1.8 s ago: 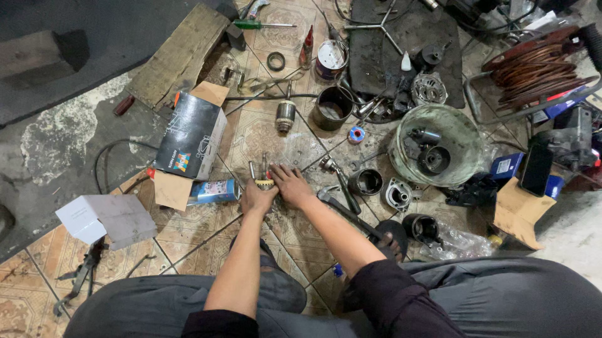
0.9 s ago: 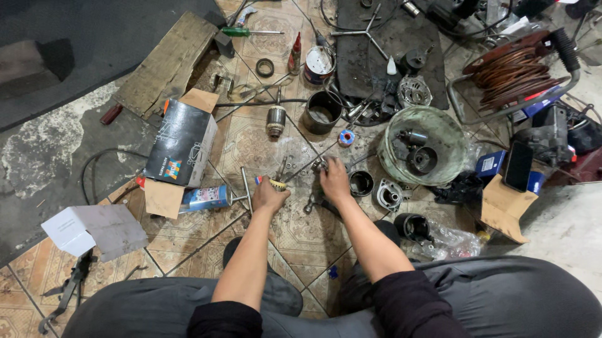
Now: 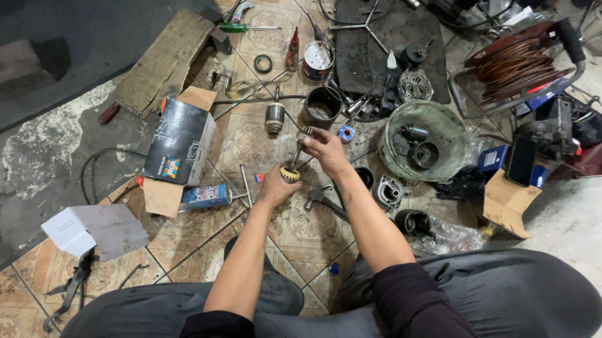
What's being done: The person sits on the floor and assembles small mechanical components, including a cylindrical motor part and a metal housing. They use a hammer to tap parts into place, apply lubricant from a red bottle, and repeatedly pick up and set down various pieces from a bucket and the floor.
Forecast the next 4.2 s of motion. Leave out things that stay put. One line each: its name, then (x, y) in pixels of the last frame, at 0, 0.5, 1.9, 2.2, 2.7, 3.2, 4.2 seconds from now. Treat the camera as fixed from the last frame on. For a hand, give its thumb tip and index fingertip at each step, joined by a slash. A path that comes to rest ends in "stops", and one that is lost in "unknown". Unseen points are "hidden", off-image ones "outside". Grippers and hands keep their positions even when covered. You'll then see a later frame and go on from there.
motor armature with yellow band: (289, 175) (292, 165) (272, 153) (258, 156) (267, 165) (281, 168) (274, 169)
starter pinion gear: (307, 134) (298, 145) (273, 138) (260, 142) (271, 153) (288, 157) (273, 161)
left hand: (300, 184)/(287, 171) (305, 174)/(288, 160) (286, 157)/(272, 146) (273, 162)/(259, 150) (278, 171)/(263, 158) (290, 181)/(274, 163) (285, 172)/(267, 153)
right hand: (307, 139)/(306, 128) (304, 132)/(305, 130) (315, 135)/(313, 129) (302, 174)/(308, 169) (309, 142)/(306, 137) (299, 149)/(296, 139) (294, 165)/(299, 159)

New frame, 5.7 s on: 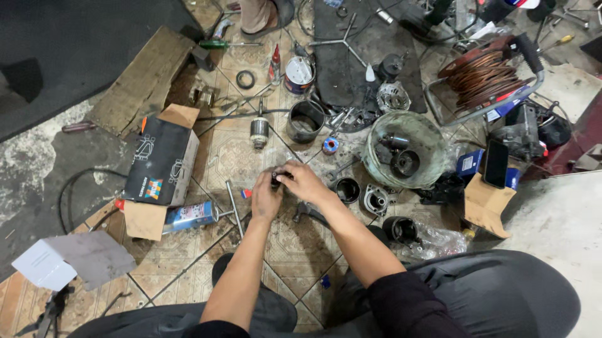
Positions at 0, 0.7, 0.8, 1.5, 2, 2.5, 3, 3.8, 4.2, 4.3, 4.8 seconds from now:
claw hammer: (317, 216) (317, 216) (317, 216) (317, 216) (313, 212) (313, 198) (318, 186) stops
right hand: (279, 178)/(278, 171) (286, 177)/(282, 172) (290, 173)/(285, 167) (438, 51)/(495, 17) (319, 220)/(324, 214) (305, 200)/(311, 195) (310, 184)/(314, 180) (310, 180)/(315, 176) (306, 182)/(314, 181) stops

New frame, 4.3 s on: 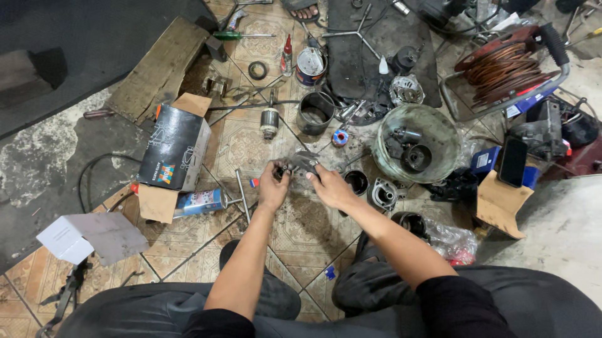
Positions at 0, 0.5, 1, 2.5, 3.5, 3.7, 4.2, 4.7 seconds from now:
claw hammer: (317, 173) (319, 172) (315, 176) (321, 164) (312, 181) (312, 184) (319, 179) (316, 211)
left hand: (289, 171)/(286, 164) (287, 172)/(285, 163) (284, 173)/(282, 165) (285, 176)/(282, 168) (287, 180)/(277, 169) (283, 180)/(274, 169) (285, 176)/(282, 166) (289, 184)/(277, 164)
right hand: (308, 174)/(316, 173) (311, 171)/(317, 170) (308, 171)/(315, 168) (311, 165)/(318, 170) (303, 171)/(312, 166) (302, 177)/(311, 172) (307, 177)/(314, 182) (320, 186)/(331, 173)

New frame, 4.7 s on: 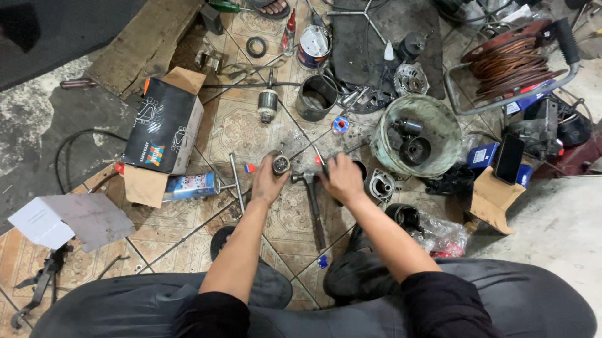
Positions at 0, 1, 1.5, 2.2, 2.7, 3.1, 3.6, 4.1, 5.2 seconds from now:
motor armature with yellow band: (279, 169) (261, 169) (279, 168) (281, 165) (283, 164) (281, 163) (282, 161) (283, 171) (278, 177)
starter pinion gear: (280, 164) (264, 159) (284, 161) (289, 157) (289, 157) (287, 156) (289, 155) (290, 165) (292, 166)
claw hammer: (313, 204) (313, 204) (313, 204) (327, 192) (328, 158) (327, 157) (325, 167) (328, 207) (327, 209)
dark cylindrical motor housing: (357, 172) (297, 152) (305, 149) stops
left hand: (289, 173)/(276, 151) (268, 178)/(259, 162) (290, 180)/(277, 154) (294, 171)/(288, 150) (298, 165)/(292, 149) (296, 165)/(289, 151) (297, 165)/(291, 150) (295, 183)/(285, 166) (292, 187)/(283, 170)
right hand: (320, 176)/(332, 163) (305, 166)/(302, 132) (319, 159)/(312, 130) (321, 193)/(326, 191) (321, 162)/(325, 157) (318, 160)/(319, 150) (318, 167)/(322, 159) (319, 185)/(331, 185) (308, 157)/(305, 155)

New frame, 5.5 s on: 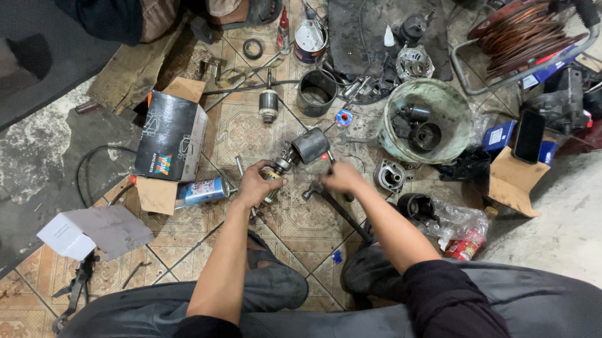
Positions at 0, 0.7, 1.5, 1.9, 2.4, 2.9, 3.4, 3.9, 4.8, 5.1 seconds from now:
motor armature with yellow band: (270, 177) (274, 187) (272, 184) (270, 177) (290, 170) (300, 170) (304, 171) (302, 170) (309, 168) (295, 177)
starter pinion gear: (282, 163) (277, 175) (276, 171) (273, 165) (303, 155) (312, 155) (316, 157) (310, 156) (306, 146) (292, 145)
claw hammer: (334, 205) (308, 179) (299, 180) (314, 184) (327, 196) stops
left hand: (284, 183)/(275, 168) (286, 186)/(275, 174) (289, 182)/(274, 173) (282, 188)/(266, 167) (296, 188)/(293, 154) (306, 185)/(302, 154) (316, 187)/(304, 151) (319, 173)/(313, 149) (314, 158)/(308, 136) (301, 149)/(291, 133)
right hand: (322, 180)/(331, 180) (305, 183)/(312, 177) (303, 183)/(306, 179) (316, 189)/(321, 196) (327, 145)/(318, 128) (325, 136)/(329, 141) (328, 146)/(322, 138) (327, 151)/(314, 133) (306, 190)/(293, 166) (293, 185)/(281, 171)

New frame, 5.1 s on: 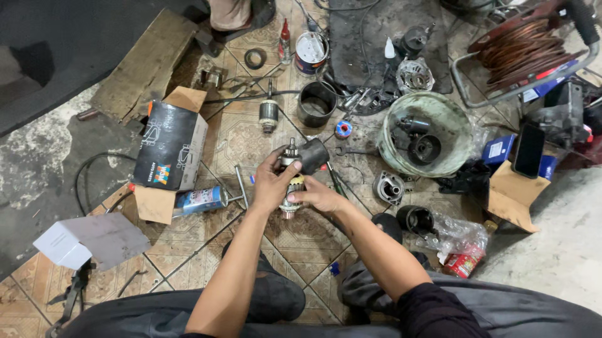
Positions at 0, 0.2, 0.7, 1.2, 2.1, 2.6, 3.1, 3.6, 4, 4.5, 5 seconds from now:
motor armature with yellow band: (293, 191) (290, 191) (269, 203) (290, 208) (274, 209) (275, 208) (274, 209) (274, 209) (274, 210) (273, 210) (272, 162)
starter pinion gear: (291, 159) (287, 160) (274, 176) (300, 189) (275, 191) (274, 190) (273, 189) (272, 189) (273, 190) (272, 191) (273, 139)
claw hammer: (335, 223) (335, 223) (335, 223) (335, 223) (335, 223) (306, 196) (292, 186) (292, 184) (298, 184) (298, 180) (317, 189)
dark cylindrical motor housing: (311, 155) (311, 155) (311, 155) (311, 155) (310, 151) (323, 144) stops
left hand: (299, 163)/(290, 146) (294, 163)/(286, 153) (288, 191)/(277, 179) (309, 209)/(290, 175) (284, 202)/(279, 190) (284, 198)/(277, 187) (282, 196)/(275, 182) (282, 197)/(274, 185) (282, 198)/(279, 192) (282, 201)/(276, 190) (284, 157)/(270, 131)
right hand: (290, 198)/(279, 184) (287, 195)/(279, 180) (303, 188)/(299, 183) (305, 180)/(302, 179) (311, 153)/(320, 145) (306, 209)/(318, 195) (300, 193)/(304, 187) (300, 192)/(305, 189) (301, 187)/(303, 180) (301, 186)/(311, 187) (312, 187)/(322, 190)

